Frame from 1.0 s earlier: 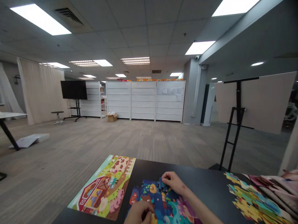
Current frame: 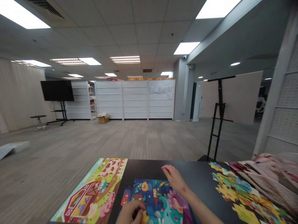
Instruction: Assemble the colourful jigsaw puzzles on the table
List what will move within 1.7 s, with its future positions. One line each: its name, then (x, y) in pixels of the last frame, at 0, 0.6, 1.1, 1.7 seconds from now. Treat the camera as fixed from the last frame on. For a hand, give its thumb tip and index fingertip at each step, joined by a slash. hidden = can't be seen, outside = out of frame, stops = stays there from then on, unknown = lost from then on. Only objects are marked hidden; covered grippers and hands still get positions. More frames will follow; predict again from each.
dark blue corner puzzle piece: hidden outside (166, 203) (129, 180)
right hand: (165, 169)/(161, 170) outside unknown

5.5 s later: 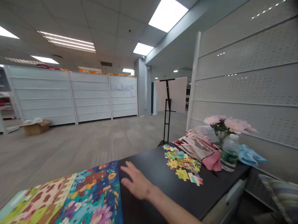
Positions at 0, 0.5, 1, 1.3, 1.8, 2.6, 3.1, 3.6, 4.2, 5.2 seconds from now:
pile of colourful loose puzzle pieces: (183, 164) (180, 166) (173, 166) (171, 173) (169, 179) (159, 177) (156, 179) (158, 179) (155, 173) (167, 177)
right hand: (124, 183)/(124, 168) (170, 171)/(169, 161) (161, 152)/(161, 149) (156, 157)/(154, 159) (186, 171)/(183, 164) (170, 177)/(162, 169) (149, 168)/(146, 163) (172, 213)/(164, 188) (161, 196)/(155, 176) (180, 187)/(176, 166)

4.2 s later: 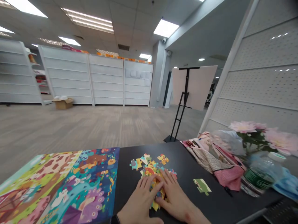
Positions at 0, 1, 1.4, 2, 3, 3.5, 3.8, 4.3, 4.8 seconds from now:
pile of colourful loose puzzle pieces: (154, 176) (165, 184) (160, 176) (159, 175) (162, 171) stops
light blue elephant puzzle section: hidden hidden hidden (152, 174) (154, 167) (126, 181) (127, 182) (126, 184) (127, 181)
left hand: outside/(163, 183) (158, 212)/(157, 173) (149, 194)/(151, 177) (139, 195)/(139, 174) (135, 170)/(134, 166) (125, 162)/(122, 159) (128, 163)/(124, 160) stops
right hand: (156, 199)/(155, 175) (181, 196)/(181, 170) (171, 200)/(168, 174) (158, 182)/(152, 172) (153, 167)/(152, 162) (124, 184)/(126, 165) (125, 186)/(125, 170) (125, 186)/(125, 174) (126, 187)/(125, 169)

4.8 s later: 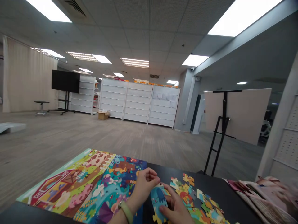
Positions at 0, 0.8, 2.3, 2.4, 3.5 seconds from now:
light blue elephant puzzle section: (159, 201) (160, 202) outside outside outside
left hand: (161, 179)/(156, 176) (161, 180)/(157, 178) outside/(179, 215) outside/(180, 223) outside
right hand: (159, 206)/(156, 186) (159, 203)/(157, 184) outside outside outside

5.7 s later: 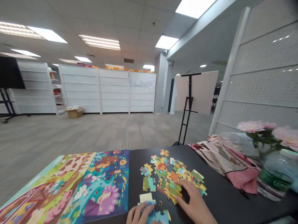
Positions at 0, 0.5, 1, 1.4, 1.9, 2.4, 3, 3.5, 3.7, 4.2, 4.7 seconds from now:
pile of colourful loose puzzle pieces: (172, 176) (171, 175) (179, 169) (176, 164) stops
light blue elephant puzzle section: hidden hidden (169, 191) (158, 192) stops
yellow and grey puzzle piece: hidden hidden hidden hidden (169, 159) (147, 177) (139, 191) (138, 192) (140, 198) (140, 202) (139, 198)
orange and yellow lion puzzle piece: (162, 167) (162, 167) (162, 167) (162, 167) (162, 167) (164, 164) (167, 161) (159, 162) (149, 172) (140, 186) (181, 188)
right hand: (177, 195)/(175, 185) (182, 188)/(181, 181) (188, 185)/(184, 184) (170, 161)/(166, 158) (171, 162)/(173, 160) (152, 178)/(151, 170) (169, 164)/(166, 159) (158, 169)/(158, 162) (149, 182)/(149, 171) (147, 190)/(142, 184) (186, 193)/(182, 186)

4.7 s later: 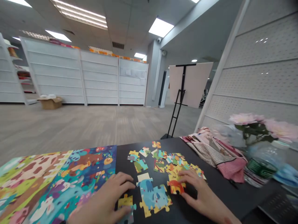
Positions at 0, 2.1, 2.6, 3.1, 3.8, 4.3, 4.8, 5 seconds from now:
orange and yellow lion puzzle piece: (176, 185) (180, 196) stops
green, blue and cream puzzle piece: hidden hidden hidden hidden (184, 163) (152, 178) stops
right hand: (182, 191)/(177, 183) (192, 177)/(191, 168) (196, 172)/(194, 166) (182, 159)/(181, 157) (185, 161)/(183, 156) (150, 175)/(147, 171) (148, 177)/(144, 174) (149, 179)/(146, 177)

